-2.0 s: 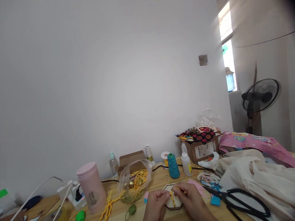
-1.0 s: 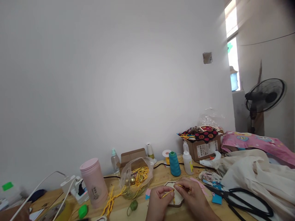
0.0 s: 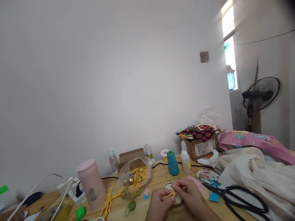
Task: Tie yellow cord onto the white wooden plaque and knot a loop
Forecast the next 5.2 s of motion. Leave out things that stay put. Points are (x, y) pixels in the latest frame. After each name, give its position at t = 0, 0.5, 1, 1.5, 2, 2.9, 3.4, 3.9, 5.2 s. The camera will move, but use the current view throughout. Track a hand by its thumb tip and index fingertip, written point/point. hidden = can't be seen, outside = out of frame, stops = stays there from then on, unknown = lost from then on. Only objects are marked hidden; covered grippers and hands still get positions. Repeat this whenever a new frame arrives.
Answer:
yellow knotted cord: (174, 193) (173, 190) (170, 189) (174, 195) (174, 195) (172, 193) (170, 193) (170, 194) (168, 188)
left hand: (176, 195)/(177, 195) (174, 191)/(175, 190) (172, 189)/(172, 190) (174, 196)/(175, 195) (172, 191)/(175, 193) (171, 189)/(173, 191) (169, 188)/(172, 195) stops
right hand: (173, 184)/(173, 191) (173, 183)/(174, 190) (172, 185)/(171, 191) (173, 185)/(172, 189) (173, 184)/(173, 189) (182, 171)/(181, 168) (172, 187)/(170, 193) unknown

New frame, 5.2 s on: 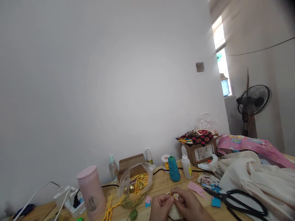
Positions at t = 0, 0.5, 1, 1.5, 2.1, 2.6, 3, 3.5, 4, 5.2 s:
yellow knotted cord: (171, 195) (173, 198) (172, 198) (175, 200) (174, 198) (176, 200) (175, 199) (175, 202) (175, 205) (176, 201)
left hand: (173, 196)/(175, 201) (173, 194)/(175, 198) (173, 196)/(171, 192) (173, 196)/(168, 183) (173, 195)/(169, 185) (174, 197)/(171, 187) (173, 194)/(172, 195) (173, 194)/(173, 201) (173, 195)/(172, 204) (174, 197)/(174, 198)
right hand: (175, 198)/(170, 193) (177, 197)/(175, 200) (176, 198)/(175, 200) (176, 194)/(176, 200) (177, 200)/(176, 200) (177, 196)/(176, 197) (180, 189)/(179, 191) (181, 181)/(182, 183) (177, 198)/(175, 197) (178, 196)/(176, 198)

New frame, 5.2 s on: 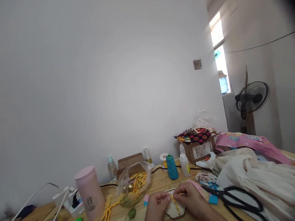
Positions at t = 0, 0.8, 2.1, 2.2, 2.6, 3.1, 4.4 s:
right hand: (175, 194)/(174, 196) (175, 194)/(173, 197) (173, 192)/(170, 195) (173, 192)/(171, 195) (174, 191)/(173, 195) (174, 192)/(172, 194) (174, 186)/(178, 195)

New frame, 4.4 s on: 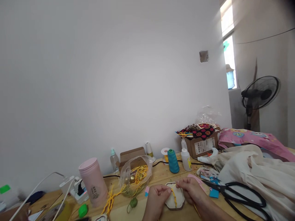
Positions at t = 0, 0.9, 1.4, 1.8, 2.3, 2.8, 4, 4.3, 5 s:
left hand: (172, 189)/(173, 191) (174, 187)/(175, 191) (175, 187)/(177, 194) (173, 189)/(173, 192) (173, 188)/(171, 191) (174, 190)/(171, 191) (174, 191)/(170, 186) stops
right hand: (175, 179)/(179, 188) (180, 181)/(179, 182) (171, 189)/(169, 186) (173, 191)/(173, 192) (175, 191)/(173, 193) (175, 192)/(172, 193) (177, 190)/(174, 193) (177, 185)/(177, 186) (176, 191)/(173, 189)

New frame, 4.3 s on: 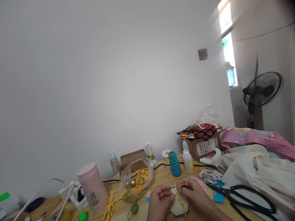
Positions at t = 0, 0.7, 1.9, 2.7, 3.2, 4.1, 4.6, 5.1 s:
left hand: (176, 195)/(171, 189) (175, 195)/(171, 189) (175, 194)/(173, 193) (175, 193)/(175, 193) (176, 196)/(175, 194) (176, 195)/(177, 195) stops
right hand: (179, 190)/(179, 191) (178, 196)/(175, 193) (181, 180)/(180, 187) (178, 183)/(176, 180) (177, 189)/(176, 193) stops

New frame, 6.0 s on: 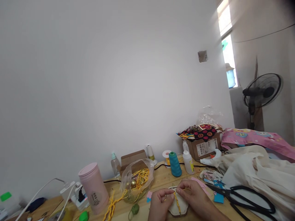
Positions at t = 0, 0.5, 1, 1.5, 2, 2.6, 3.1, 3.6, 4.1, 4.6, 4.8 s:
left hand: (175, 193)/(174, 192) (176, 194)/(176, 195) (176, 194)/(177, 194) (175, 194)/(177, 191) (175, 193)/(176, 195) (174, 196)/(175, 198) (173, 194)/(175, 196) (175, 196)/(176, 198) (175, 197)/(174, 195) (176, 197)/(175, 196) (175, 199)/(175, 198)
right hand: (178, 187)/(178, 192) (178, 189)/(179, 194) (176, 191)/(174, 196) (176, 191)/(175, 196) (177, 190)/(176, 195) (176, 194)/(176, 199) (177, 192)/(177, 199) stops

